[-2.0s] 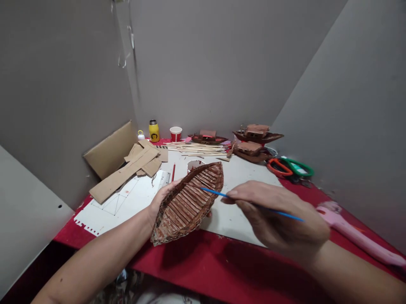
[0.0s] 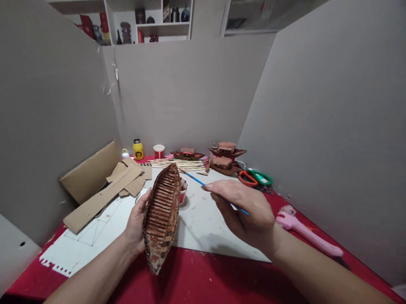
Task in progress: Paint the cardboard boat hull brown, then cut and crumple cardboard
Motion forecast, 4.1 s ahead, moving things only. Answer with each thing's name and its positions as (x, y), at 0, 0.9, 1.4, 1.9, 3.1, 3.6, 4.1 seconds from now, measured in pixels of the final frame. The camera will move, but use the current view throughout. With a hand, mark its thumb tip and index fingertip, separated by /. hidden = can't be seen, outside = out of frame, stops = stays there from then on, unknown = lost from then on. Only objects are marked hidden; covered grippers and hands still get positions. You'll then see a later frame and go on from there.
brown cardboard boat hull: (162, 216) (147, 198) (147, 199) (144, 197) hidden hidden hidden
blue paintbrush: (214, 192) (212, 242) (191, 246) (215, 232) (186, 176) (205, 184) (180, 204)
left hand: (157, 191)/(171, 189) (142, 185)/(165, 187) stops
right hand: (215, 196)/(203, 194) (214, 240)/(196, 242) (212, 260)/(191, 259) (216, 235)/(200, 237) (185, 168)/(191, 177) (203, 184)/(202, 184) (182, 202)/(180, 207)

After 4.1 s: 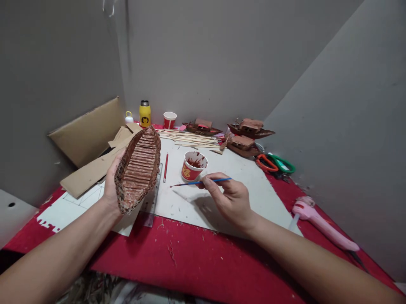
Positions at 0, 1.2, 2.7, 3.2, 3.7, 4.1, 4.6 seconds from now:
blue paintbrush: (200, 182) (236, 166) (228, 182) (236, 174) (195, 192) (192, 199) (241, 162)
right hand: (203, 180)/(199, 185) (254, 163)/(246, 162) (247, 179)/(236, 181) (253, 170)/(241, 173) (196, 197)/(191, 199) (195, 202)/(190, 205) (264, 158)/(252, 159)

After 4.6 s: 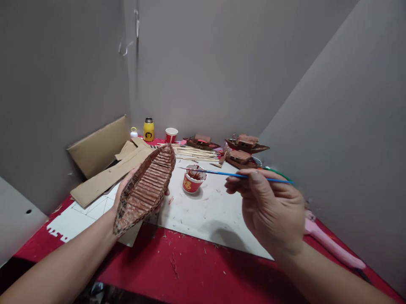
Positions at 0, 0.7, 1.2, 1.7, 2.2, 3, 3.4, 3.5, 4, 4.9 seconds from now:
brown cardboard boat hull: (146, 188) (144, 195) (154, 190) (160, 197) (158, 196) (147, 181) (141, 177) (140, 176) (130, 170) (138, 181)
blue paintbrush: (236, 175) (226, 187) (216, 196) (202, 187) (217, 170) (207, 172) (209, 173) (209, 173) (205, 170) (162, 132)
red paper cup of brown paint: (193, 179) (193, 179) (193, 179) (193, 179) (193, 179) (193, 179) (193, 179) (193, 179) (189, 176) (158, 133)
left hand: (146, 170)/(161, 177) (151, 173)/(167, 189) (147, 169)/(158, 168) (152, 173)/(165, 176) (151, 172)/(165, 174) (138, 164)/(150, 158) (133, 162)/(145, 160) (131, 163)/(145, 160) (123, 160)/(133, 158) (128, 160)/(141, 160)
right hand: (252, 171)/(243, 172) (244, 186)/(232, 185) (225, 198)/(220, 192) (207, 187)/(201, 183) (221, 169)/(218, 167) (201, 174)/(204, 149) (219, 172)/(223, 149) (214, 181)/(216, 155) (186, 181)/(193, 153) (155, 133)/(158, 129)

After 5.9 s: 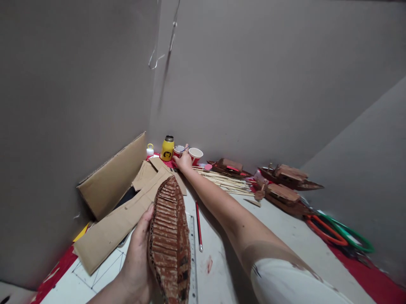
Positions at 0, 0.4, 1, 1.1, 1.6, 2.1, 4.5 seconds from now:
brown cardboard boat hull: (170, 241) (165, 235) (171, 217) (187, 228) (268, 238) (267, 261) (279, 266)
long cardboard strip: (119, 224) (119, 224) (119, 224) (119, 224) (119, 224) (119, 224) (126, 216)
left hand: (155, 208)/(164, 202) (151, 201)/(160, 194) (159, 215)/(160, 197) (184, 237)/(177, 207) (248, 288)/(228, 275) (273, 258)/(253, 244) (160, 193)/(156, 167)
right hand: (175, 154)/(179, 151) (177, 154)/(180, 152) outside/(203, 199) outside/(213, 200) (299, 281)/(283, 208) (304, 300)/(281, 227) outside

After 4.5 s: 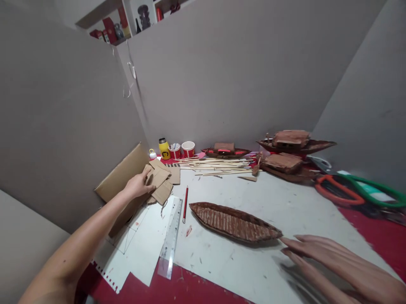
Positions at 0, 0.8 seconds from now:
left hand: (153, 187)/(150, 169) (139, 183)/(130, 166)

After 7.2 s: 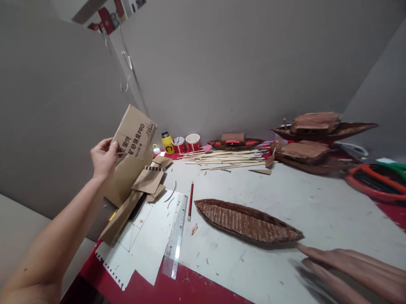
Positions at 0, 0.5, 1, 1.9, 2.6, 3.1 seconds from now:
printed cardboard sheet: (134, 135) (337, 228) (338, 267) outside (285, 281) (318, 300)
left hand: (119, 141)/(120, 141) (238, 214)/(234, 207) (212, 202)/(211, 195) (245, 231)/(251, 217) (269, 281)/(267, 254) outside

